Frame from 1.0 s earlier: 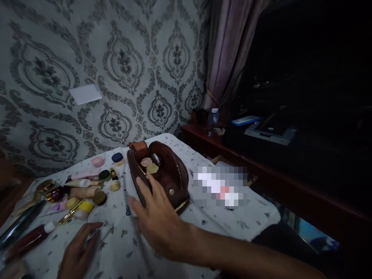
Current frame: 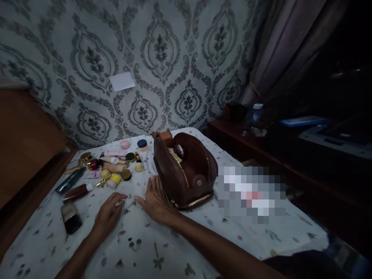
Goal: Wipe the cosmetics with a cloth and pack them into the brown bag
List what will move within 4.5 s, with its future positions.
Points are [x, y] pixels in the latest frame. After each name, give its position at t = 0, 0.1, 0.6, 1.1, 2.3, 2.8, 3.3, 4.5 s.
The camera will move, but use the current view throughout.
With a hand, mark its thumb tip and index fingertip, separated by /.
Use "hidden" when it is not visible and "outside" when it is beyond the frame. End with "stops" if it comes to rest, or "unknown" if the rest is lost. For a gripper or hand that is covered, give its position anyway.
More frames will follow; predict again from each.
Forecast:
white wiping cloth: [124, 206] [125, 206] [124, 206] [121, 204] hidden hidden [89, 171] [89, 157]
square gold compact case: [74, 165] [74, 165] [74, 165] [74, 165] [74, 165] [83, 171] [94, 177] [130, 194]
left hand: [124, 202]/[127, 199] [123, 203]/[127, 199] [122, 203]/[128, 200] [121, 204]/[127, 200] [65, 169]/[68, 163] unknown
right hand: [136, 197]/[149, 179] [137, 197]/[150, 179] [136, 178]/[147, 168] [135, 165]/[136, 159] [140, 170]/[146, 161] [141, 170]/[144, 162] [136, 170]/[137, 164] [124, 186]/[116, 179]

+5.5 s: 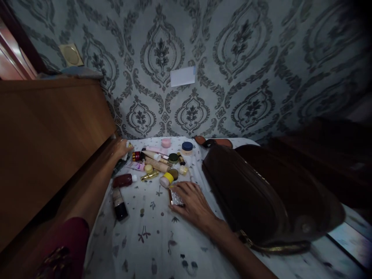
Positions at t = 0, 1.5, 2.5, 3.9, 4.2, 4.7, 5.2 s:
white wiping cloth: [126, 151] [171, 192] [162, 205] [165, 202] [165, 203] [165, 209] [165, 204]
square gold compact case: [177, 197] [184, 201] [181, 204] [177, 200] [180, 202] stops
left hand: [134, 148]/[129, 144] [174, 188]/[178, 184] [169, 193]/[166, 195] [175, 203]/[169, 189] [174, 202]/[171, 190] [171, 199]/[170, 197] [172, 200]/[169, 194]
right hand: [173, 204]/[171, 190] [186, 215]/[192, 180] [181, 219]/[182, 192] [186, 211]/[180, 199] [189, 211]/[180, 197] [186, 208]/[182, 195] [187, 211]/[181, 195]

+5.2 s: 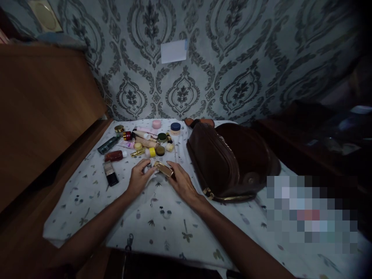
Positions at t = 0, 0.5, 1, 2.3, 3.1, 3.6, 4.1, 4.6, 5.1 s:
white wiping cloth: [151, 170] [155, 171] [150, 169] [154, 171] [150, 168] [161, 168] [153, 170] [156, 169] [158, 167]
left hand: [156, 167]/[154, 163] [161, 174]/[161, 160] [155, 165]/[155, 162] [159, 170]/[158, 162] [153, 167]/[155, 161] [158, 175]/[166, 164] [152, 167]/[157, 159] [153, 170]/[161, 161] [153, 171]/[162, 161]
right hand: [169, 176]/[165, 164] [170, 174]/[166, 167] [168, 174]/[165, 166] [167, 176]/[164, 171] [167, 176]/[165, 171] [167, 174]/[165, 171] [169, 175]/[165, 168] [167, 174]/[168, 167] [169, 174]/[168, 163]

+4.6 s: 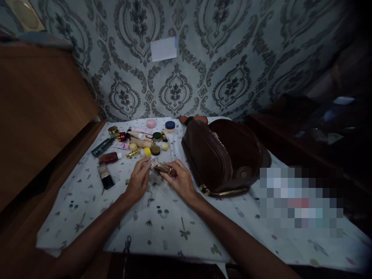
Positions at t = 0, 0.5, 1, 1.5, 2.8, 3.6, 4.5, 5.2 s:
white wiping cloth: [151, 169] [152, 167] [161, 168] [161, 170] [149, 174] [158, 161] [150, 166] [147, 169]
left hand: [148, 170]/[156, 160] [148, 171]/[157, 160] [154, 178]/[167, 168] [157, 183]/[169, 176] [147, 172]/[153, 169] [158, 159]/[162, 159] [151, 161]/[155, 160] [147, 166]/[149, 163]
right hand: [163, 173]/[163, 167] [165, 174]/[163, 162] [166, 177]/[160, 162] [171, 163]/[165, 161] [164, 168]/[166, 165] [169, 170]/[165, 162] [164, 167]/[166, 164] [167, 166]/[164, 161]

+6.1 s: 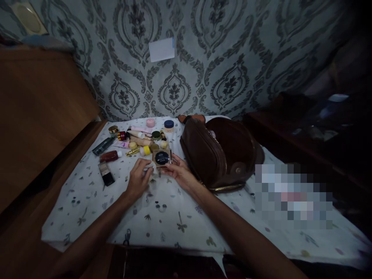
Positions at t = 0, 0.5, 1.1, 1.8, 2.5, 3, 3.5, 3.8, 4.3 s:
white wiping cloth: [148, 170] [146, 166] [148, 168] [140, 171] [148, 170] [157, 162] [164, 169] [157, 164] [153, 168]
square gold compact case: [162, 159] [162, 161] [162, 161] [154, 171] [160, 164] [164, 159] [166, 158] [165, 164] [167, 161]
left hand: [151, 167]/[153, 164] [146, 161]/[148, 159] [149, 163]/[151, 161] [148, 159]/[152, 156] [155, 166]/[153, 160] [165, 177]/[163, 157] [161, 178]/[171, 169] [163, 178]/[161, 157] [157, 170]/[158, 160]
right hand: [166, 164]/[168, 155] [162, 169]/[165, 155] [162, 167]/[163, 156] [159, 174]/[154, 162] [154, 177]/[162, 160] [163, 162]/[163, 161] [167, 158]/[163, 162] [166, 159]/[160, 161] [167, 161]/[167, 153]

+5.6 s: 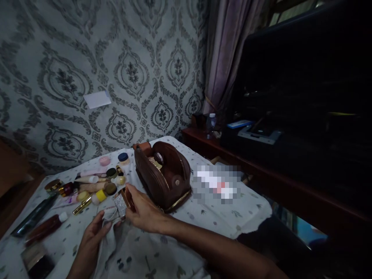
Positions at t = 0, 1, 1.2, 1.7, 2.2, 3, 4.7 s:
white wiping cloth: [109, 229] [116, 231] [119, 231] [118, 231] [118, 230] [119, 231] [40, 199]
square gold compact case: [124, 201] [160, 157] [159, 158] hidden hidden hidden hidden
left hand: [114, 222]/[107, 209] [117, 226]/[113, 215] [118, 226]/[115, 216] [117, 225]/[115, 217] [117, 226]/[115, 217] [118, 227]/[116, 219] [42, 193]/[43, 189]
right hand: [126, 213]/[118, 193] [169, 161]/[160, 152] [169, 162]/[161, 154] [169, 169]/[164, 158] [167, 161]/[163, 158] unknown

